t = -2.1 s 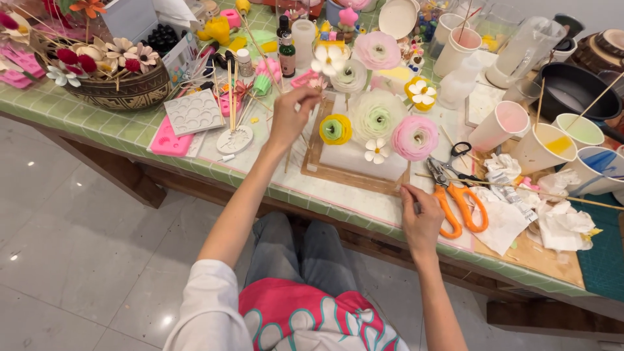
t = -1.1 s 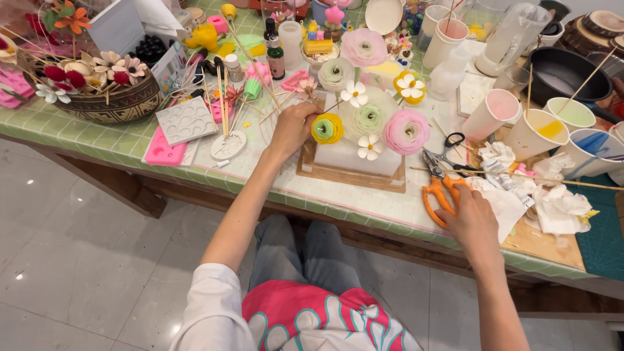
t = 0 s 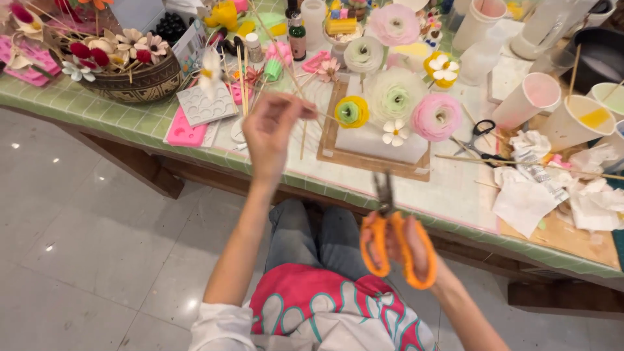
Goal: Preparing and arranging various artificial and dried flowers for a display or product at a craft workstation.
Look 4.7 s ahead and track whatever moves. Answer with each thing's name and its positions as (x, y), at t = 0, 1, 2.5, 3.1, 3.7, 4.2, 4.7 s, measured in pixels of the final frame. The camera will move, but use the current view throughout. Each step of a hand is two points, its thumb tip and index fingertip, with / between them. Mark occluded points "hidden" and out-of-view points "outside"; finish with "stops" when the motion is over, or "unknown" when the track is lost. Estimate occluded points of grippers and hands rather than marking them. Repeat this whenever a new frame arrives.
white five-petal flower on a stem: (210, 73) (312, 143) (365, 59) (369, 69) (371, 79) (371, 78) (374, 73)
orange-handled scissors: (393, 234) (406, 240) (409, 227) (446, 215) stops
left hand: (297, 103)/(299, 101) (344, 154)/(348, 152) (356, 88)/(356, 86) (354, 95)/(356, 91) (354, 101)/(354, 95) (353, 99)/(357, 91) (356, 96)/(356, 92)
right hand: (418, 214)/(369, 221) (415, 225)/(387, 232) (415, 215)/(391, 218) (458, 208)/(432, 202) (456, 209)/(432, 204) (453, 211)/(431, 206) (451, 211)/(430, 207)

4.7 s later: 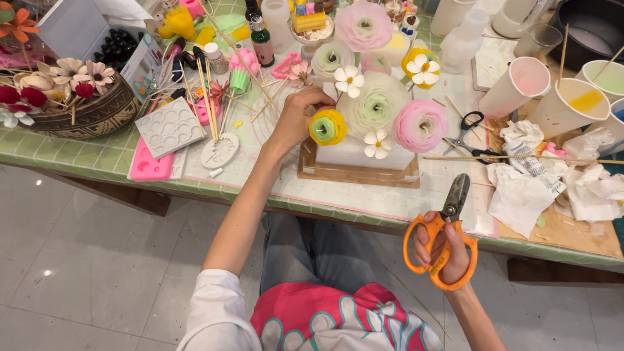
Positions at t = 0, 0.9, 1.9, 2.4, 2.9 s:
white five-petal flower on a stem: (349, 81) (346, 88) (341, 96) (345, 86) (345, 86)

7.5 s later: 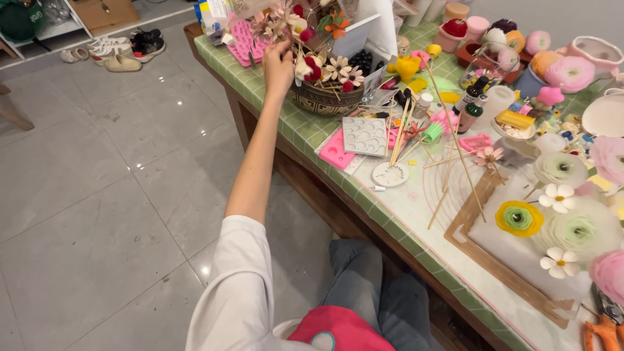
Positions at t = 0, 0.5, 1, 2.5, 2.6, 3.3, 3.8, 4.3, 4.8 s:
clear plastic bag of fluffy cream dried flowers: (263, 10) (263, 10) (263, 10) outside outside outside outside stops
left hand: (290, 53)/(288, 40) (213, 41)/(214, 29) outside (297, 12)/(295, 15) (305, 9)/(302, 12) outside outside outside outside

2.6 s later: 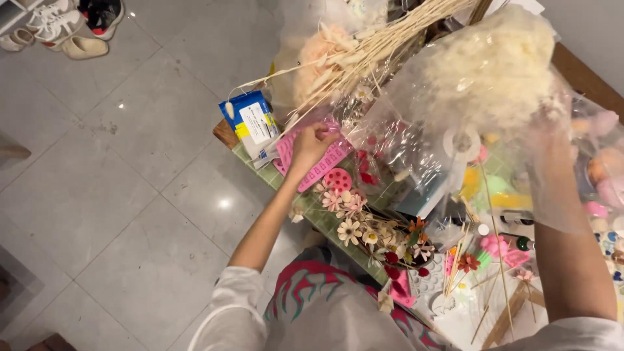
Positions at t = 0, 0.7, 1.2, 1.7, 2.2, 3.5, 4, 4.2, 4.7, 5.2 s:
orange-handled scissors: (542, 305) (542, 305) (542, 305) (542, 305) (542, 305) (542, 305) (542, 305) (542, 305) (542, 305) outside
white flower with yellow center on a long stem: (364, 94) (364, 94) (364, 94) (365, 91) (301, 155) hidden outside outside outside outside
clear plastic bag of fluffy cream dried flowers: (483, 83) (433, 108) (447, 98) stops
left hand: (337, 136)/(331, 132) (331, 112)/(334, 92) (349, 98)/(352, 65) (350, 100)/(353, 87) (292, 158)/(297, 148) unknown
right hand: (550, 77)/(531, 68) (473, 104)/(484, 96) (448, 112)/(469, 73) (371, 100)/(373, 51) (375, 95)/(367, 67) (520, 260)/(508, 265) outside outside outside outside

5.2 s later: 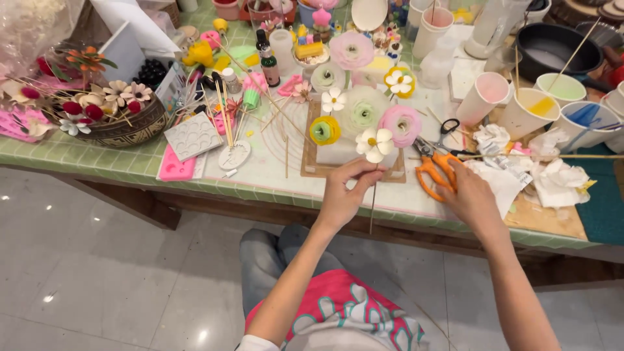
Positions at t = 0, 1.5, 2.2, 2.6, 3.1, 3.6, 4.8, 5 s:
orange-handled scissors: (436, 170) (394, 250) (385, 229) (388, 222) (429, 211) (450, 207) stops
white flower with yellow center on a long stem: (374, 144) (316, 142) (288, 182) (292, 184) (209, 98) (328, 55) hidden hidden
left hand: (379, 174)/(383, 168) (349, 170)/(353, 167) (331, 178)/(335, 176) (336, 181)/(338, 176) (269, 108)/(271, 100) (335, 78)/(340, 73) (338, 100)/(342, 86) (337, 102)/(341, 88)
right hand: (439, 185)/(453, 157) (409, 235)/(372, 240) (386, 212)/(366, 219) (385, 208)/(369, 218) (422, 212)/(402, 211) (471, 207)/(425, 210) (464, 210)/(423, 212) (465, 209)/(425, 211)

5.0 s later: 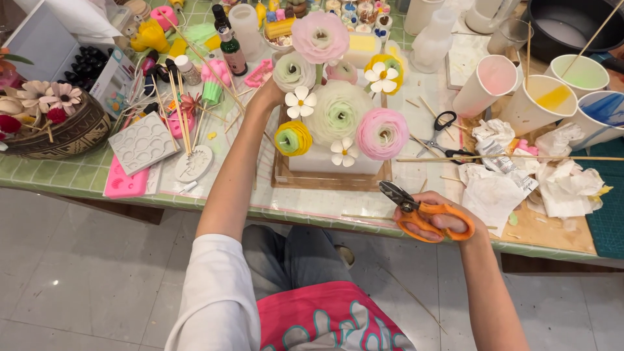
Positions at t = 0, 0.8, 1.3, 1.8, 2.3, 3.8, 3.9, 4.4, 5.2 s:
orange-handled scissors: (427, 214) (425, 224) (450, 220) (324, 231) (274, 218) (411, 245) (411, 245) (401, 246) (345, 246)
white flower with yellow center on a long stem: hidden hidden (297, 15) (172, 62) (179, 136) hidden hidden hidden hidden
left hand: (308, 93)/(310, 76) (306, 89)/(310, 72) (296, 60)/(294, 54) (231, 93)/(241, 87) (228, 153)/(237, 148) (320, 88)/(319, 85) (320, 89)/(319, 84) (326, 90)/(326, 75) (266, 67)/(269, 65)
right hand: (440, 222)/(399, 220) (415, 255)/(412, 229) (436, 239)/(432, 205) (328, 218)/(307, 227) (282, 191)/(257, 212) (410, 254)/(392, 249) (408, 254)/(391, 249) (395, 254)/(382, 251) (353, 239)/(324, 246)

